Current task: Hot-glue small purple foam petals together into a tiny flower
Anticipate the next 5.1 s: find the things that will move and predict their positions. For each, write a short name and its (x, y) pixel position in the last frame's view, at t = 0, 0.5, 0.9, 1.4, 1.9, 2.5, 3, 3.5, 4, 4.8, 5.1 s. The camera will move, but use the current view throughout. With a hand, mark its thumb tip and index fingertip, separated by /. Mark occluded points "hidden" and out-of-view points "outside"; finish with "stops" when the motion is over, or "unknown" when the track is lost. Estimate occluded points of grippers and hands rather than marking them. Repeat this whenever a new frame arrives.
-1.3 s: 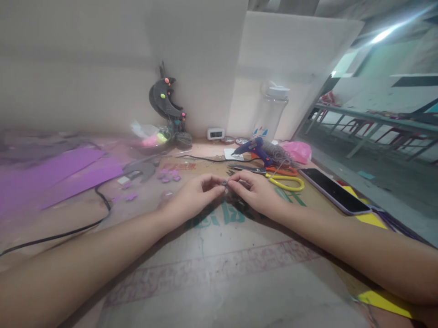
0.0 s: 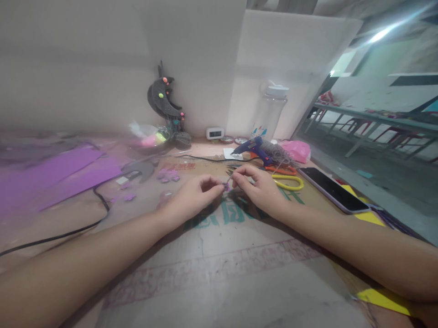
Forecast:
blue hot glue gun: (253, 146) (253, 146) (253, 146) (253, 146) (253, 146) (253, 146) (254, 147) (268, 138) (263, 187) stops
right hand: (235, 176)/(234, 183) (255, 152)/(248, 156) (281, 138)/(276, 137) (281, 143)/(274, 137) (281, 147)/(273, 140) (272, 147)/(268, 144) (257, 158)/(256, 150) (257, 150)/(260, 156) (254, 199)/(259, 193) (251, 195)/(260, 194) (251, 194)/(260, 193)

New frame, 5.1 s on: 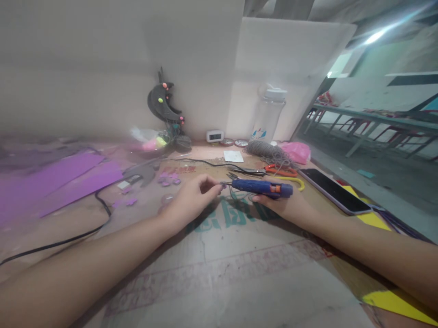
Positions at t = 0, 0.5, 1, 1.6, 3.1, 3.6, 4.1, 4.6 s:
blue hot glue gun: (261, 188) (261, 188) (261, 189) (260, 189) (254, 149) stops
right hand: (252, 196)/(261, 195) (252, 197)/(262, 196) (252, 198)/(262, 196) (252, 198)/(263, 197) (262, 150)/(267, 141) (230, 190)/(229, 180) (234, 187)/(235, 189) (229, 191)/(232, 198)

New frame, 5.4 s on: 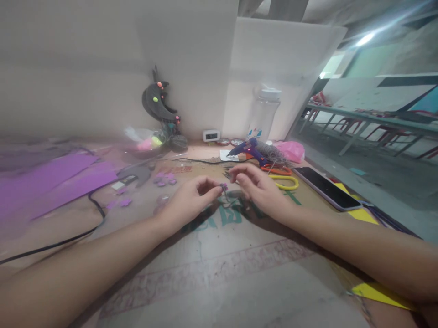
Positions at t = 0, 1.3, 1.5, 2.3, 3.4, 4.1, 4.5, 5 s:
right hand: (236, 176)/(232, 176) (241, 184)/(236, 181) (240, 185)/(236, 182) (241, 184)/(237, 181) (239, 184)/(235, 181) (239, 178)/(233, 171) (230, 193)/(225, 194) (232, 192)/(229, 195)

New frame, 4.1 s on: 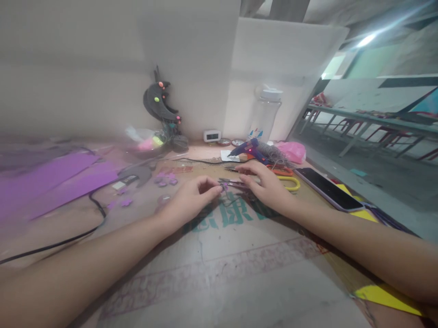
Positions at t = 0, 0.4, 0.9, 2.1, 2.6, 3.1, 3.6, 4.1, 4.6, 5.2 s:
left hand: (222, 188)/(219, 193) (223, 190)/(221, 194) (227, 192)/(228, 194) (219, 183)/(225, 191) (220, 183)/(217, 189) (207, 178)/(205, 184) (214, 176)/(215, 186) (214, 179)/(215, 193) (217, 181)/(217, 190) (218, 189)/(220, 187)
right hand: (240, 178)/(234, 172) (231, 193)/(226, 195) (233, 192)/(230, 196) stops

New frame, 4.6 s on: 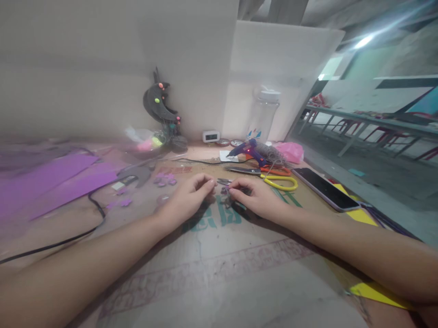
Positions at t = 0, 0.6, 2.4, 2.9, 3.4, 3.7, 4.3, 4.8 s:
right hand: (231, 191)/(228, 195) (231, 192)/(228, 197) (230, 188)/(228, 193) (230, 189)/(227, 194) (233, 186)/(231, 191) (232, 191)/(229, 194) (232, 189)/(230, 192) (253, 159)/(255, 158)

